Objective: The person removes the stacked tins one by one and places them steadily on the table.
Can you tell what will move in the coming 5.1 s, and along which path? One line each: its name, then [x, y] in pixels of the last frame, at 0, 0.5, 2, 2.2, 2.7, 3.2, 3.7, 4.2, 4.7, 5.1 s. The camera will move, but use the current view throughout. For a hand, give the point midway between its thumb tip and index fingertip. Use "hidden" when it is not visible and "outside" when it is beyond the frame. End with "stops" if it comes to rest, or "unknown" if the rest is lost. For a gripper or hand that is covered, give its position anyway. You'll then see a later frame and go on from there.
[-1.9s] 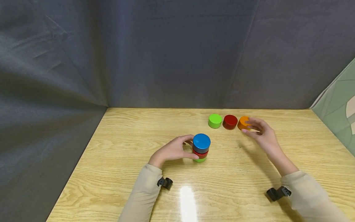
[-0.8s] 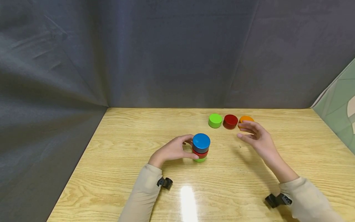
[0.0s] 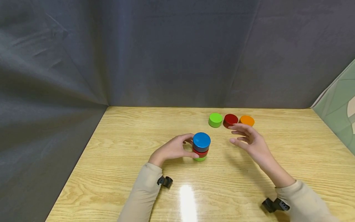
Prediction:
blue round tin: [201, 142] [201, 142] [201, 142] [201, 142] [202, 142] [202, 142] [202, 142] [206, 141] [215, 138] [221, 136]
right hand: [235, 132] [229, 136] [212, 139] [211, 140] [207, 140] [207, 141] [208, 141] [212, 140] [221, 137] [227, 135]

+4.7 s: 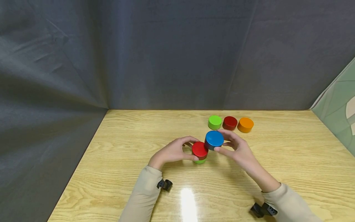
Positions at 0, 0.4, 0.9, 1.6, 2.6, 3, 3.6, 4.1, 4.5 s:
blue round tin: [214, 140] [220, 138] [228, 137] [239, 136] [250, 132] [253, 130] [258, 128] [262, 128] [265, 127]
right hand: [219, 139] [226, 137] [234, 135] [245, 135] [257, 131] [261, 128] [266, 127] [270, 126] [271, 126]

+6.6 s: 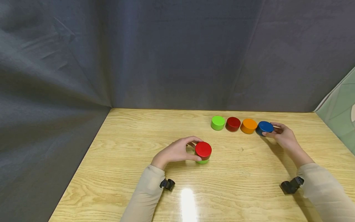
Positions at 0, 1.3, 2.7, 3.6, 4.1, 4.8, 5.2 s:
right hand: [272, 127] [277, 127] [256, 137] [236, 142] [225, 145] [216, 147] [213, 148]

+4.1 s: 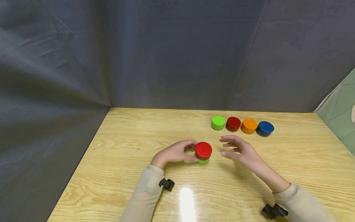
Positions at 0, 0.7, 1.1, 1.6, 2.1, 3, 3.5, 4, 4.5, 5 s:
red round tin: [204, 151] [204, 151] [204, 151] [203, 151] [203, 151] [205, 150] [211, 148] [222, 145] [232, 145] [242, 142]
right hand: [225, 145] [216, 147] [213, 148] [210, 149] [210, 150] [211, 149] [218, 147] [228, 145] [239, 144] [249, 142]

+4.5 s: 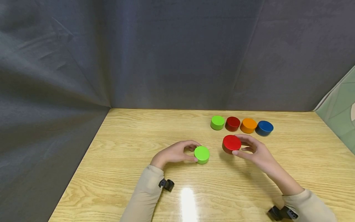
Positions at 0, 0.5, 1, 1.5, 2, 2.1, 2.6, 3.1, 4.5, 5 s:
red round tin: [231, 144] [241, 142] [253, 141] [265, 139] [278, 134] [281, 133] [288, 131] [292, 129] [280, 130] [280, 130]
right hand: [238, 143] [248, 142] [260, 140] [272, 139] [285, 136] [287, 135] [294, 133] [297, 129] [289, 129] [294, 128]

